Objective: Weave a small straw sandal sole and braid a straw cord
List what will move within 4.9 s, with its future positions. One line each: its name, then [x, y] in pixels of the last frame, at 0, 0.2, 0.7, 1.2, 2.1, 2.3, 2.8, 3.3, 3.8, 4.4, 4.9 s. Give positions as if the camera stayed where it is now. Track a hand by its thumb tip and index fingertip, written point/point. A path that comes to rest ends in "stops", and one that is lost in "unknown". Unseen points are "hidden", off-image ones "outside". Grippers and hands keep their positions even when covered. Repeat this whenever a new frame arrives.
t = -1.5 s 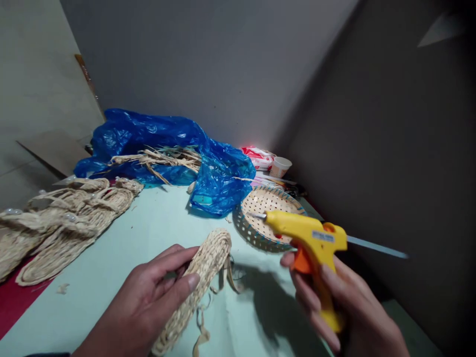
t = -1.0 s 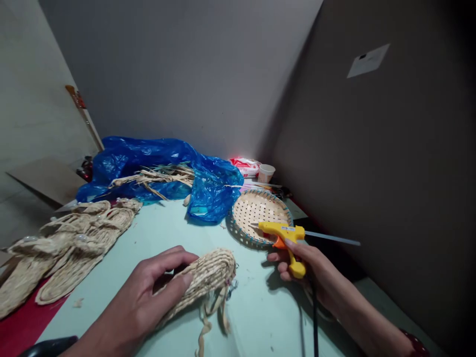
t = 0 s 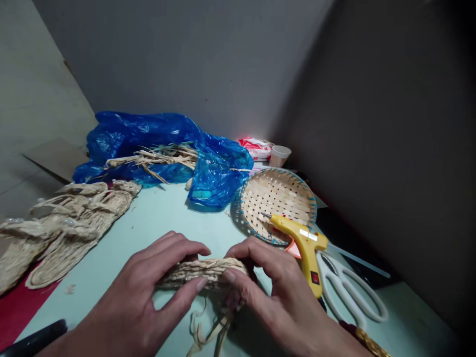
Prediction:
small woven straw sole: [202, 273] [204, 275] [210, 275] [209, 282] [210, 288] [216, 284] [214, 281] [212, 279] [213, 278] [215, 275] [216, 276]
pink binder clip: [234, 298] [230, 300] [226, 297] [224, 305] [221, 318] [222, 313] [225, 306] [223, 303] [221, 304] [229, 297] [225, 297]
left hand: [207, 272]/[211, 262] [208, 268]/[209, 271] [204, 266]/[209, 273] [201, 269]/[209, 269] [201, 284]/[212, 284] [190, 291]/[213, 274] [185, 288]/[215, 273] [181, 290]/[206, 276] [196, 283]/[212, 270] [204, 275]/[218, 270] [203, 279]/[214, 281]
right hand: [228, 269]/[227, 274] [227, 273]/[227, 279] [225, 275]/[227, 278] [224, 272]/[225, 278] [223, 270]/[224, 281] [227, 265]/[225, 278] [230, 266]/[229, 272] [232, 267]/[229, 274] [230, 270]/[228, 275] [232, 276]/[227, 278] [232, 283]/[224, 286]

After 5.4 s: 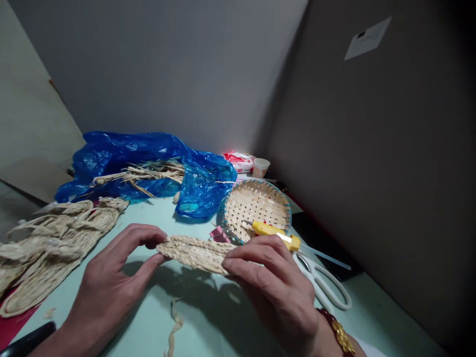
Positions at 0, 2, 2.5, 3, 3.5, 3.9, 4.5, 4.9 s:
small woven straw sole: [199, 254] [203, 284] [197, 282] [208, 284] [198, 310] [194, 316] [193, 312] [201, 287]
pink binder clip: [220, 235] [194, 245] [185, 243] [185, 250] hidden hidden hidden hidden
right hand: [239, 273]/[223, 268] [228, 250]/[210, 250] [208, 286]/[200, 263] [210, 280]/[215, 279] [207, 304]/[211, 306] [204, 312]/[207, 311] [198, 304]/[201, 306] [207, 280]/[208, 285]

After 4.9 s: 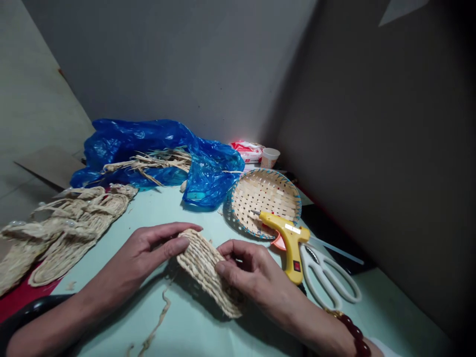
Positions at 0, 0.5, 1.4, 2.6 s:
small woven straw sole: [208, 271] [188, 277] [197, 267] [197, 267]
pink binder clip: hidden [135, 260] [175, 224] [176, 222]
left hand: [193, 236]/[200, 232] [189, 222]/[190, 229] [194, 207]/[197, 213] [167, 211]/[150, 231]
right hand: [214, 265]/[215, 270] [224, 256]/[223, 243] [269, 225]/[266, 230] unknown

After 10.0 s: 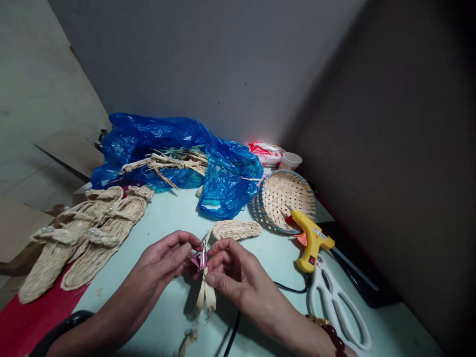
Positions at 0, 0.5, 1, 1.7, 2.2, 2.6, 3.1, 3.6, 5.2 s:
small woven straw sole: [237, 230] [237, 230] [237, 230] [237, 230] [237, 230] [220, 222] [212, 225] [217, 225] [213, 218]
pink binder clip: [200, 261] [213, 255] [221, 257] [337, 193] hidden hidden hidden hidden [241, 233]
wavy straw scrap: [187, 340] [187, 340] [187, 340] [187, 340] [187, 340] [187, 340] [187, 340] [187, 340] outside
left hand: [195, 242]/[201, 244] [210, 243]/[206, 230] [216, 246]/[210, 236] [204, 234]/[201, 225] [195, 229]/[191, 222] [198, 245]/[190, 232] [196, 247]/[195, 251] [200, 252]/[206, 251] [206, 252]/[207, 245]
right hand: [203, 273]/[208, 257] [216, 266]/[211, 259] [207, 262]/[222, 258] [370, 173]/[338, 182] [253, 260]/[255, 261] [241, 234]/[237, 228] [240, 230]/[239, 230] [246, 234]/[245, 236] [215, 336]/[213, 340]

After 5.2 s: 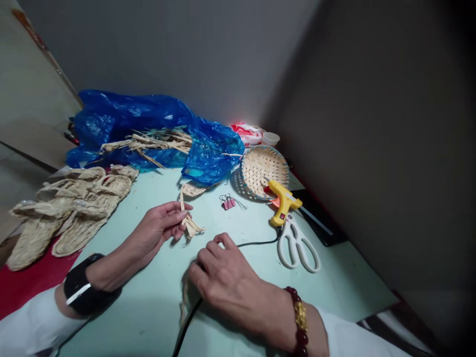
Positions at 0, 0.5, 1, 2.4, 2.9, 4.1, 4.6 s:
blue plastic bag of straw: [156, 141] [156, 141] [156, 141] [149, 134] [152, 136] [152, 133] [160, 143]
left hand: [191, 213]/[192, 210] [192, 213]/[192, 209] [192, 213]/[192, 212] [194, 219]/[192, 220] [190, 214]/[187, 212] unknown

